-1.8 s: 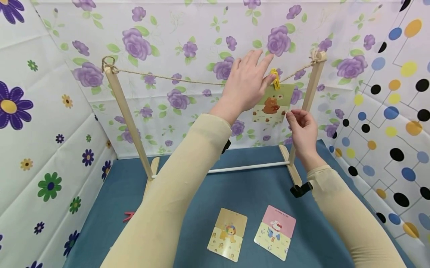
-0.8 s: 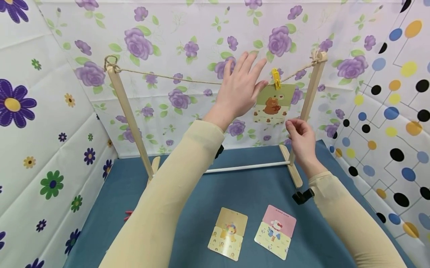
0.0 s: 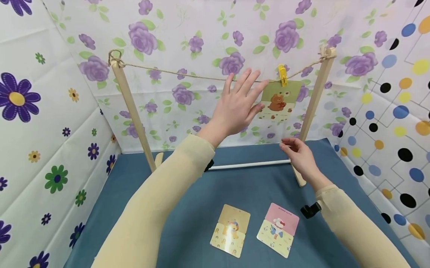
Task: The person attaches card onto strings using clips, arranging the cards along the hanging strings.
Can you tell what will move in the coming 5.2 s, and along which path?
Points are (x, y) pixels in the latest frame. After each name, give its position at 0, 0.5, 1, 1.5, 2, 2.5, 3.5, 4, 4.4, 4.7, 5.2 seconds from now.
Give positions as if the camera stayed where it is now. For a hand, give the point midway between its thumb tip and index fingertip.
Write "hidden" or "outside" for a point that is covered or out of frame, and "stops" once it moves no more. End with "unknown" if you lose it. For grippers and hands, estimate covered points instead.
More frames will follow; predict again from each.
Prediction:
left hand: (262, 94) (252, 109) (232, 129) (212, 150) (184, 168) (167, 186) (156, 208) stops
right hand: (277, 141) (272, 160) (269, 174) (268, 184) (270, 191) (272, 196) (278, 211) (279, 215) stops

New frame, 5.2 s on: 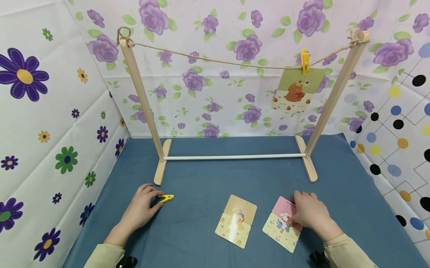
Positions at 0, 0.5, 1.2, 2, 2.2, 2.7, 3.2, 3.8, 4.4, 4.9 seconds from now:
pink and yellow cartoon card: (284, 224) (284, 224) (284, 219) (280, 209) (280, 207) (280, 200) (279, 195) (281, 192) (280, 188) (278, 184)
yellow clothespin: (166, 198) (164, 195) (165, 193) (167, 191) (168, 192) (167, 189) (168, 188) (168, 188) (169, 187) (170, 184)
left hand: (162, 198) (161, 194) (162, 192) (164, 192) (165, 192) (165, 189) (165, 187) (165, 187) (165, 186) (167, 184)
right hand: (285, 211) (286, 211) (284, 206) (282, 189) (282, 185) (283, 185) (282, 185) (284, 183) (283, 183) (282, 179)

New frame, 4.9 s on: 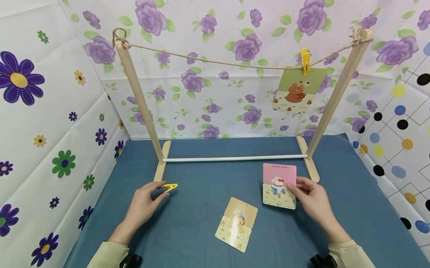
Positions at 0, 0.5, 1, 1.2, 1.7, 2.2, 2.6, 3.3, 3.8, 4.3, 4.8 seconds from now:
pink and yellow cartoon card: (280, 186) (276, 184) (275, 181) (273, 181) (271, 179) (268, 178) (264, 176) (262, 174) (256, 170) (254, 161) (252, 152)
yellow clothespin: (169, 187) (169, 187) (174, 186) (177, 186) (179, 183) (182, 181) (183, 178) (183, 172) (183, 162) (189, 148) (196, 141)
left hand: (167, 187) (167, 187) (171, 185) (174, 185) (176, 182) (178, 180) (180, 177) (180, 171) (180, 161) (185, 149) (190, 142)
right hand: (283, 181) (282, 179) (279, 176) (278, 176) (276, 174) (272, 173) (269, 171) (266, 168) (262, 165) (260, 156) (258, 148)

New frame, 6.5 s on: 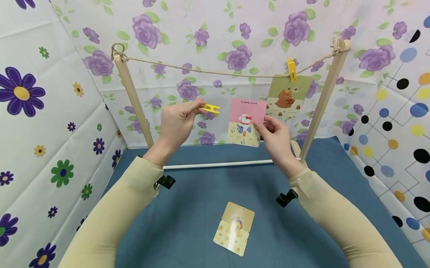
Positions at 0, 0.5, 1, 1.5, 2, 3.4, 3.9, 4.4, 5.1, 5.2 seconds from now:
pink and yellow cartoon card: (247, 123) (243, 118) (242, 115) (240, 110) (241, 108) stops
yellow clothespin: (211, 109) (216, 99) (217, 89) (225, 72) (230, 68) (235, 72) (235, 74) (236, 75) stops
left hand: (203, 104) (208, 94) (207, 85) (216, 68) (223, 62) (227, 70) (229, 69) (227, 73) (231, 73) (231, 74)
right hand: (251, 120) (248, 116) (246, 112) (245, 107) (247, 105) (246, 102) stops

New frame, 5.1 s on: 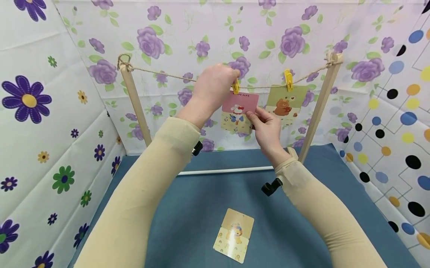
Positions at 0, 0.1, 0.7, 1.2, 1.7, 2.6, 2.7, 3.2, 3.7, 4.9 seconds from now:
left hand: (231, 82) (232, 82) (233, 85) (234, 85) (235, 86) (231, 80) (230, 81) (229, 83) (226, 88) (219, 111)
right hand: (245, 109) (245, 109) (245, 108) (246, 107) (246, 108) (252, 118) (251, 119) (249, 123) (249, 128) (246, 141)

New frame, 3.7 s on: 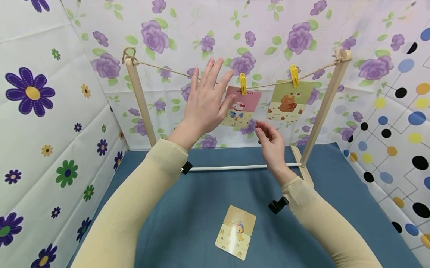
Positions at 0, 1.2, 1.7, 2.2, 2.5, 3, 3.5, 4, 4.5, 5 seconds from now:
left hand: (232, 84) (224, 107) unknown
right hand: (254, 125) (250, 138) (249, 144) (246, 153) (244, 159) (243, 169) (241, 177) (239, 186) (238, 196) (237, 206)

